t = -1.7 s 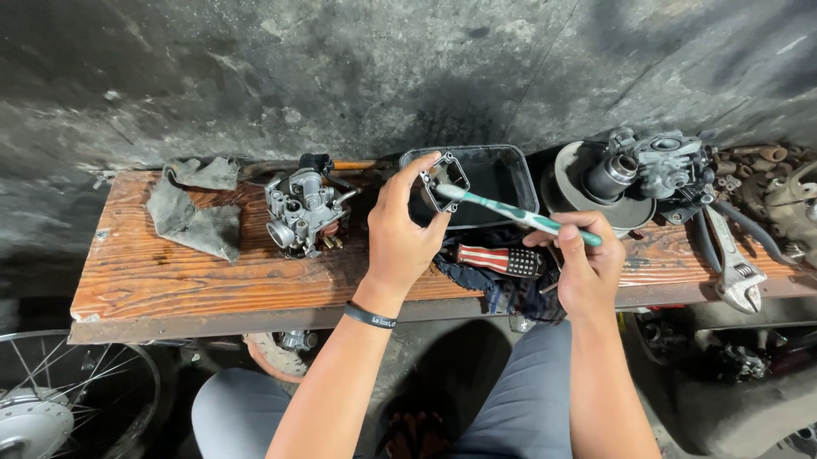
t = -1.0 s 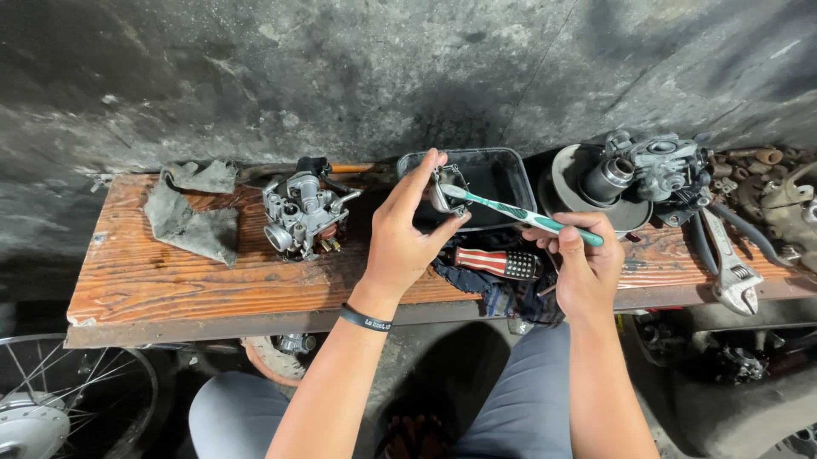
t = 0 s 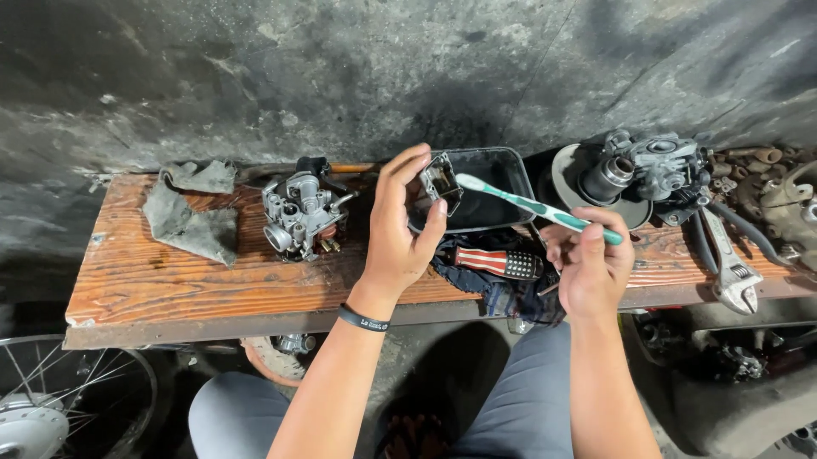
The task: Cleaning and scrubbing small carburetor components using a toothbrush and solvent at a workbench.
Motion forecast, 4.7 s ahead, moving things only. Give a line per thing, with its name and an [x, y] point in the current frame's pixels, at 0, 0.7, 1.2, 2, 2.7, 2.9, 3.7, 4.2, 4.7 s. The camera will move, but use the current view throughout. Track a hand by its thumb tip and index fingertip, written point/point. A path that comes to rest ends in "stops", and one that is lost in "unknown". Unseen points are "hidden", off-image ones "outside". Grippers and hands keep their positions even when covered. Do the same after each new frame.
green and white toothbrush: [537, 208] [523, 214] [529, 218] [525, 211] stops
metal carburetor float bowl: [440, 181] [446, 197] [445, 196] [446, 193] [448, 197] [446, 199] [447, 202] [442, 201] [448, 189]
left hand: [443, 200]/[428, 155] [427, 197]/[442, 158] [428, 197]/[441, 158] [434, 197]/[443, 157] [431, 196]/[443, 160] [431, 195]/[444, 160] [431, 197]/[448, 164] [429, 195]/[445, 161] [430, 196]/[442, 159]
right hand: [601, 227]/[581, 215] [582, 225]/[562, 215] [585, 224]/[569, 221] [579, 222]/[563, 216] [562, 229]/[557, 219] [559, 230]/[553, 219] [561, 232]/[556, 221] [577, 226]/[572, 217] [572, 225]/[564, 216]

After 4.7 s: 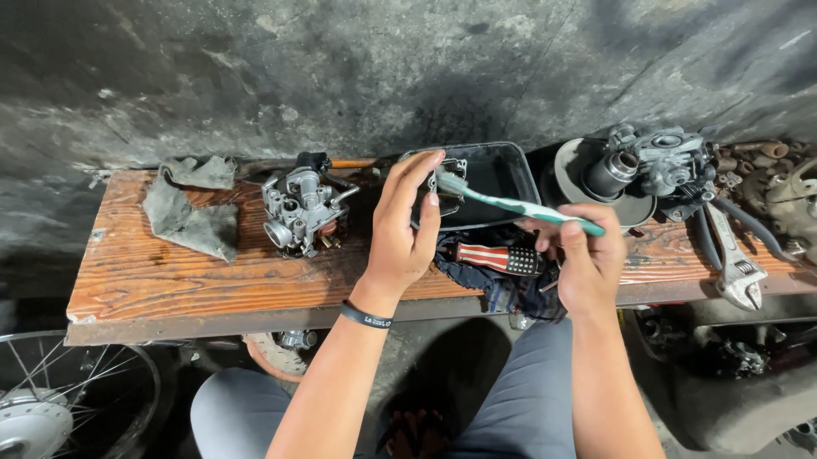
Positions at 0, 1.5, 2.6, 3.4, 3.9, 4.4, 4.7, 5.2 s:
green and white toothbrush: [521, 207] [547, 205] [530, 205] [523, 218] [513, 216] [532, 206] [530, 208] [523, 212]
left hand: [431, 191]/[444, 154] [431, 194]/[436, 163] [457, 207]/[439, 153] [450, 200]/[448, 156] [451, 203]/[444, 157] [459, 200]/[425, 149] [464, 200]/[424, 147] [466, 205]/[428, 149]
right hand: [575, 221]/[568, 212] [605, 219]/[590, 214] [583, 218]/[570, 211] [584, 224]/[562, 219] [562, 223]/[547, 219] [593, 219]/[576, 215] [587, 218]/[572, 213] [584, 220]/[568, 217]

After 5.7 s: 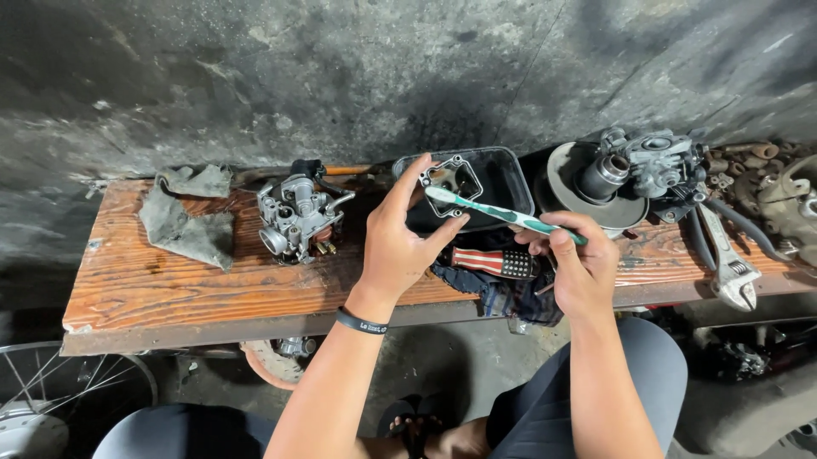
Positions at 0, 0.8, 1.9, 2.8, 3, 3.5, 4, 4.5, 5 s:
green and white toothbrush: [506, 214] [532, 203] [520, 207] [520, 212] [517, 205] [513, 207] [513, 210] stops
metal carburetor float bowl: [451, 186] [448, 188] [443, 195] [436, 183] [435, 182] [436, 186] [437, 185] [441, 183] [445, 183]
left hand: [465, 218]/[424, 156] [451, 216]/[428, 154] [468, 223]/[433, 161] [447, 209]/[432, 159] [443, 208]/[427, 159] [445, 212]/[428, 170] [445, 210]/[427, 170] [450, 212]/[433, 166] [461, 211]/[435, 154]
right hand: [562, 228]/[545, 217] [589, 220]/[574, 211] [574, 221]/[563, 213] [577, 220]/[563, 218] [570, 217]/[558, 212] [566, 218]/[554, 212] [570, 222]/[555, 218] [566, 222]/[552, 218] [573, 222]/[559, 219]

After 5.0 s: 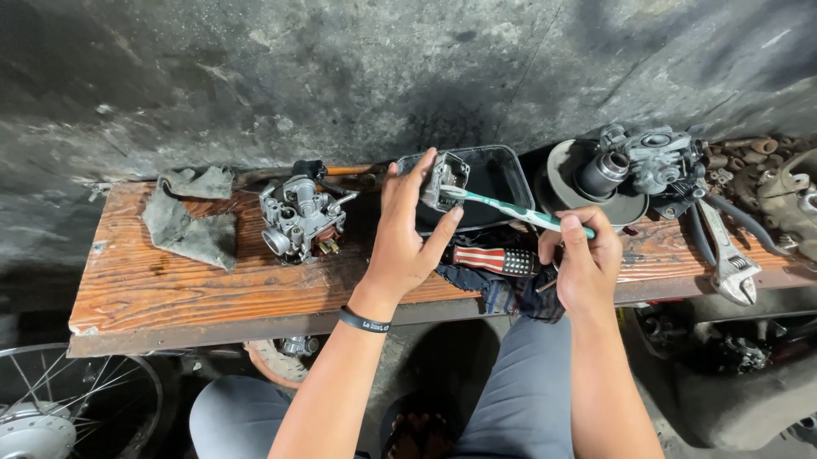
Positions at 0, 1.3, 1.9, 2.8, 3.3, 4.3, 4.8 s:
green and white toothbrush: [517, 212] [516, 206] [512, 215] [525, 217] [538, 207] [521, 206] [522, 201]
left hand: [462, 211]/[435, 154] [471, 215]/[434, 161] [454, 209]/[435, 161] [458, 210]/[431, 161] [464, 204]/[420, 146] [471, 219]/[437, 154] [446, 214]/[429, 158]
right hand: [573, 220]/[559, 217] [567, 219]/[563, 213] [565, 219]/[558, 220] [593, 217]/[576, 216] [606, 216]/[593, 211] [588, 222]/[575, 214] [589, 219]/[574, 212]

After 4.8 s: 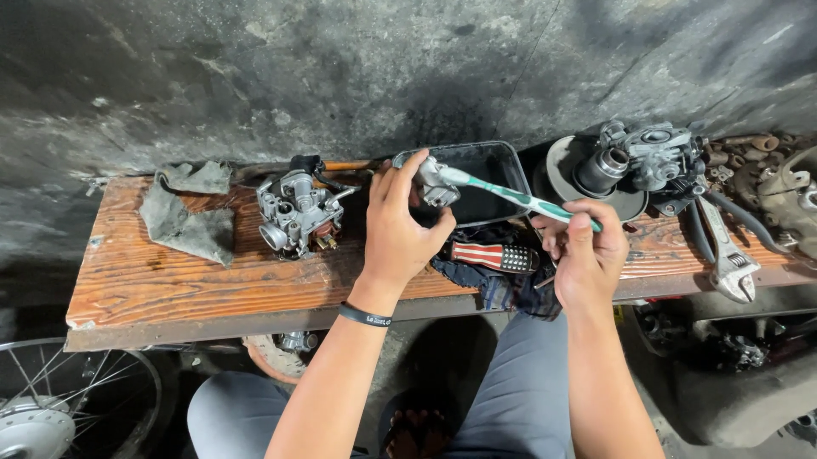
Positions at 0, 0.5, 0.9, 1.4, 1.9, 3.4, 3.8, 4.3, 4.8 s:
green and white toothbrush: [521, 198] [506, 209] [508, 205] [523, 192] [523, 204] [500, 222] stops
metal carburetor float bowl: [435, 184] [431, 185] [431, 185] [439, 182] [424, 183] [450, 203] [429, 207] [423, 206] [346, 278]
grey cloth rag: [184, 217] [184, 217] [184, 217] [184, 217] [184, 217] [184, 217] [184, 217] [185, 210] [259, 388]
left hand: [444, 210]/[427, 153] [442, 208]/[426, 152] [442, 209]/[423, 154] [444, 209]/[426, 155] [442, 205]/[418, 149] [450, 173]/[454, 203] [340, 202]/[339, 194] [170, 220]/[146, 195] [183, 368]/[217, 311]
right hand: [587, 215]/[573, 208] [568, 218]/[556, 213] [574, 217]/[560, 210] [585, 216]/[571, 205] [559, 203]/[559, 201] [432, 233]/[450, 177] [420, 234]/[432, 183] [414, 225]/[431, 180] [345, 314]/[348, 250]

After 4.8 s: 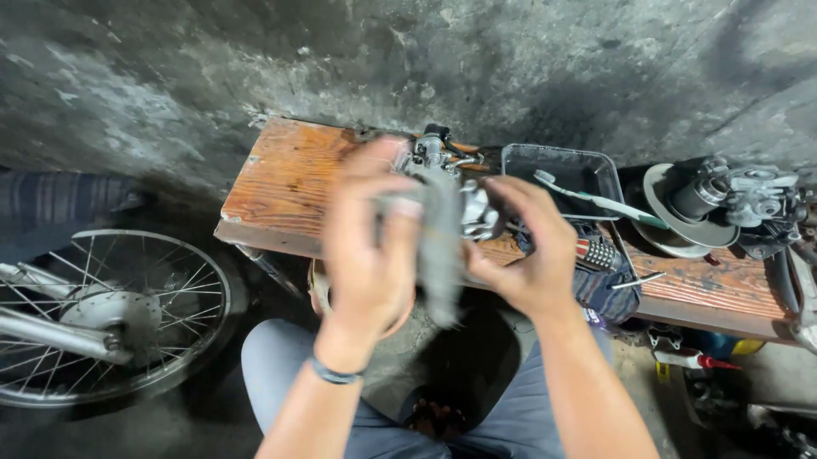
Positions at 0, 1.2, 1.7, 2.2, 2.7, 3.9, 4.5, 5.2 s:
metal carburetor float bowl: [477, 209] [493, 253] [487, 261] [480, 268] hidden [476, 284] [502, 289] [507, 277]
grey cloth rag: [437, 242] [481, 246] [497, 251] [481, 240] [514, 267] [471, 269] [471, 279] [483, 256]
left hand: [406, 204]/[413, 186] [460, 231]/[468, 232] [490, 240]/[482, 251] [473, 219]/[486, 233] [502, 259]/[498, 239] [468, 255]/[479, 275] [465, 250]/[472, 239] [475, 266]/[484, 243]
right hand: [467, 239]/[487, 186] [463, 276]/[506, 226] [477, 287]/[508, 236] [464, 294]/[490, 238] [487, 287]/[506, 235] [466, 314]/[486, 271] [478, 325]/[507, 264] [493, 312]/[528, 251]

